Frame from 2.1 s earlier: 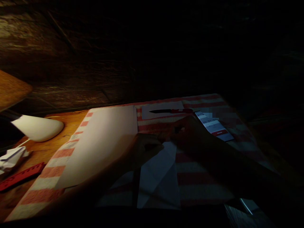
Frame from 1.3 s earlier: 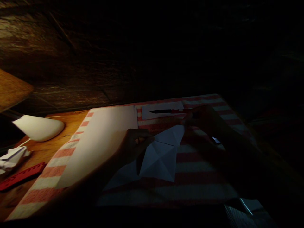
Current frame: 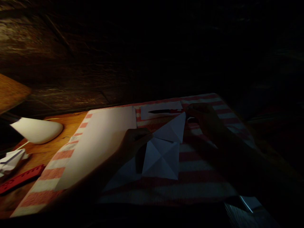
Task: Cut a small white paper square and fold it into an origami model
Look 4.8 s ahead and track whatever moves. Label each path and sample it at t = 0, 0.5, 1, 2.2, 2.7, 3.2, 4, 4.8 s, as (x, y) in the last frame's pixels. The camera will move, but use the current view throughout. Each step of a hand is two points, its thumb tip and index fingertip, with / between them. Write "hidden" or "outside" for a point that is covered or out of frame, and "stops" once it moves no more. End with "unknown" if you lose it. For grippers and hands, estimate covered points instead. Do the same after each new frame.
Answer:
creased white origami paper: (164, 147) (166, 133) (164, 143) (166, 146) (167, 139) (164, 138) (170, 116) (162, 128)
left hand: (154, 136)/(147, 145) (153, 132)/(151, 133) (165, 150)/(156, 120) (162, 118)/(160, 120) (161, 121)/(160, 120) (161, 123)/(159, 124) (155, 118)/(151, 117) (157, 123)/(156, 117)
right hand: (183, 107)/(185, 115) (170, 127)/(169, 124) (164, 143)/(159, 135) (166, 127)/(166, 132) (168, 123)/(168, 121) (170, 123)/(169, 122) unknown

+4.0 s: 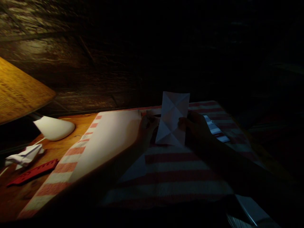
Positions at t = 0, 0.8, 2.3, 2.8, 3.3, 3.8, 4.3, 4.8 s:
creased white origami paper: (173, 119) (166, 129) (169, 126) (170, 134) (169, 139) (168, 138) (166, 139) (167, 136)
left hand: (160, 121)/(155, 120) (162, 125)/(161, 120) (165, 127)/(165, 126) (154, 120)/(150, 114) (151, 159)/(172, 150) (157, 162)/(174, 153) (162, 134)/(159, 127) (159, 136)/(160, 137)

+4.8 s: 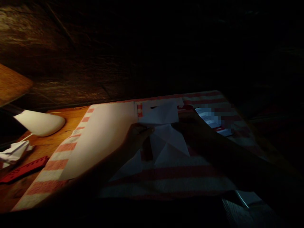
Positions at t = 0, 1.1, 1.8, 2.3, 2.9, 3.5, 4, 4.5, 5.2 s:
creased white origami paper: (164, 130) (165, 133) (159, 139) (164, 151) (162, 147) (156, 140) (162, 127) (166, 128) (171, 138)
left hand: (156, 130)/(156, 131) (160, 131)/(160, 129) (155, 125)/(155, 129) (160, 130)/(160, 140) (153, 126)/(154, 134) (151, 123)/(154, 123) (147, 118)/(155, 121) (150, 142)/(167, 132) (154, 147)/(167, 137)

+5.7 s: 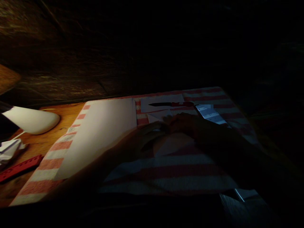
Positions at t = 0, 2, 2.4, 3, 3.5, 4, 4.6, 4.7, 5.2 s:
creased white origami paper: (168, 132) (163, 123) (163, 122) (162, 119) (162, 121) (162, 121) (164, 120) (164, 120) (161, 119)
left hand: (154, 142)/(167, 134) (152, 131)/(159, 124) (153, 125)/(159, 118) (155, 122)/(150, 125) (152, 127)/(155, 127) (157, 125)/(154, 127) (160, 124)/(159, 121) (160, 123)/(160, 121) (160, 119)/(160, 117)
right hand: (179, 137)/(169, 135) (172, 130)/(169, 131) unknown

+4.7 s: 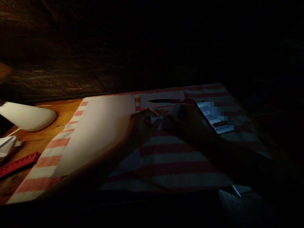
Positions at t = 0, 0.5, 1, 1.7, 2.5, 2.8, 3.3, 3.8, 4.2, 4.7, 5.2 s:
left hand: (160, 120)/(160, 118) (160, 116)/(161, 114) (160, 115)/(159, 115) (161, 119)/(157, 116) (158, 126)/(156, 127) (158, 126)/(161, 126) (155, 128)/(160, 127) (153, 130)/(160, 129) (159, 122)/(159, 127) (167, 109)/(162, 117) (162, 115)/(158, 119)
right hand: (168, 115)/(171, 118) (169, 119)/(171, 117) (167, 118)/(170, 118) (167, 118)/(171, 115) (172, 123)/(167, 120) (170, 125)/(166, 121) (171, 129)/(167, 126) (173, 129)/(168, 127) (166, 123)/(171, 126) (168, 118)/(170, 124) (166, 117)/(171, 120)

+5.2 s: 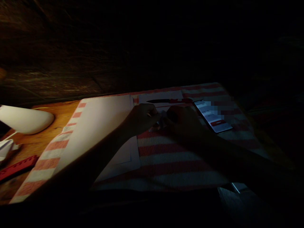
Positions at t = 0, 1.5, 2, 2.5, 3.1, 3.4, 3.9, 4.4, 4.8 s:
creased white origami paper: (161, 119) (162, 112) (162, 113) (162, 116) (162, 120) (164, 120) (164, 122) (163, 122) (161, 122)
left hand: (160, 116)/(156, 120) (160, 119)/(156, 119) (160, 119)/(156, 119) (159, 120)/(154, 123) (158, 131)/(158, 131) (156, 138)/(162, 127) (155, 132)/(159, 131) (154, 133)/(158, 134) (153, 136)/(156, 138)
right hand: (164, 117)/(169, 121) (165, 116)/(168, 117) (165, 117)/(170, 118) (165, 118)/(169, 122) (169, 129)/(168, 127) (169, 131)/(166, 129) (171, 130)/(168, 130) (173, 131)/(171, 133) (173, 131)/(169, 135)

